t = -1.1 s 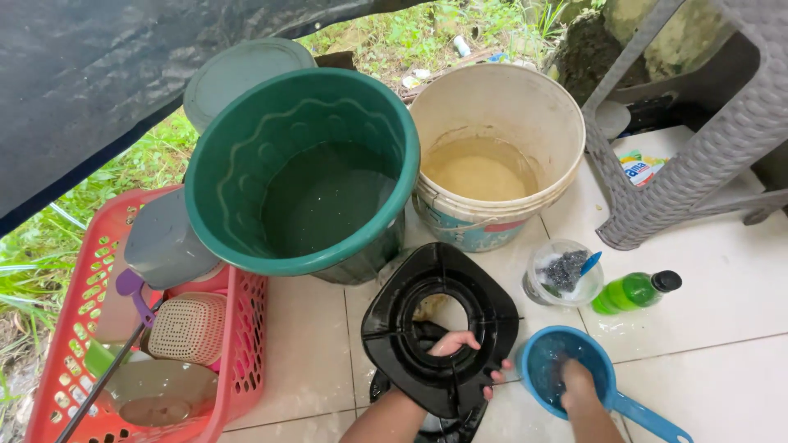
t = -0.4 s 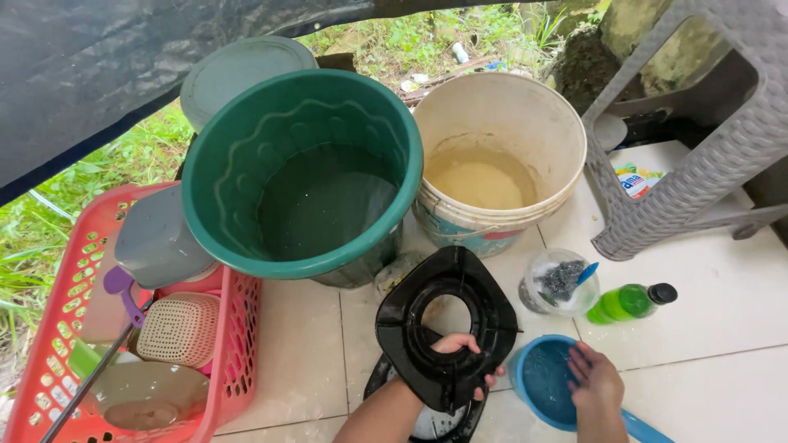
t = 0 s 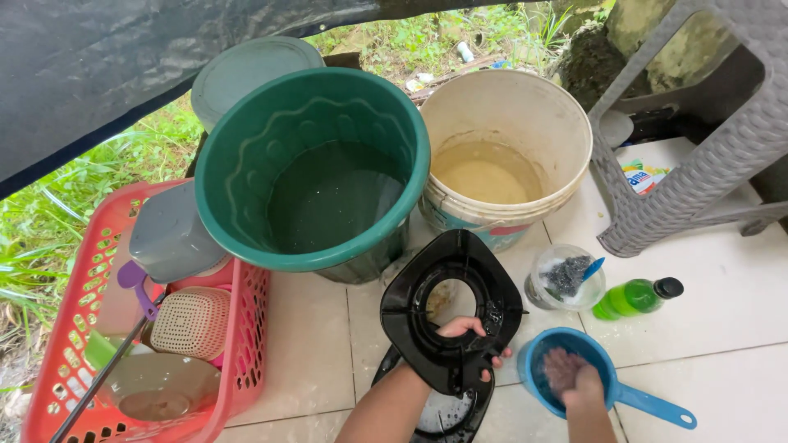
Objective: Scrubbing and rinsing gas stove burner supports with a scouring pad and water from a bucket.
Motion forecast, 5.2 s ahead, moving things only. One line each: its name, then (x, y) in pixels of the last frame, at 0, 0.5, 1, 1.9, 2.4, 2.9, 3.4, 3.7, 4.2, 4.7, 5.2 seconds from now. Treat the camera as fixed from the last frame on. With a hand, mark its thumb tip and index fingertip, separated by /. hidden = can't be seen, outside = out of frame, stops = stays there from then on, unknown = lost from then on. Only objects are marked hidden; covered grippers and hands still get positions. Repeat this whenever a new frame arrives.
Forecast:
black burner support: (451, 309) (455, 303) (523, 295) (475, 276) (472, 290) (455, 266) (456, 261) (457, 264) (458, 258) (461, 234) (443, 224)
left hand: (482, 330)/(505, 337) (481, 331)/(502, 344) (420, 282)/(475, 284) (461, 312)/(459, 274) (475, 340)/(463, 293) (473, 343)/(449, 280) (485, 326)/(453, 270) (484, 334)/(459, 276) (487, 336)/(452, 269) (493, 302)/(455, 240) (471, 298)/(442, 228)
right hand: (573, 349)/(564, 346) (508, 289)/(514, 268) (562, 299)/(568, 289) (488, 333)/(468, 330) (547, 269)/(575, 259) (593, 261)/(600, 256) (464, 382)/(463, 362) (471, 374)/(472, 366) (479, 357)/(479, 346) (484, 324)/(484, 312) (465, 326)/(464, 315)

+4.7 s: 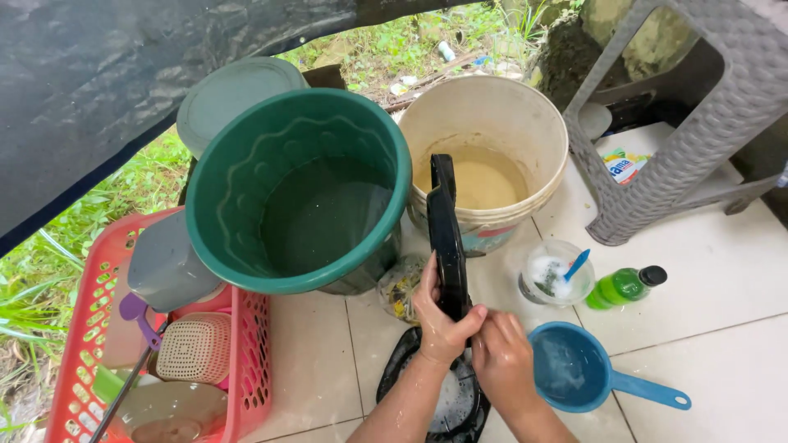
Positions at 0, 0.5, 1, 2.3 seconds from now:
black burner support: (447, 242) (428, 233) (440, 235) (447, 233)
left hand: (481, 307)/(443, 247) (459, 305)/(429, 237) (472, 316)/(436, 245) (455, 336)/(444, 253)
right hand: (475, 328)/(475, 316) (457, 332)/(455, 322) (470, 343)/(470, 334) (499, 358)/(507, 342)

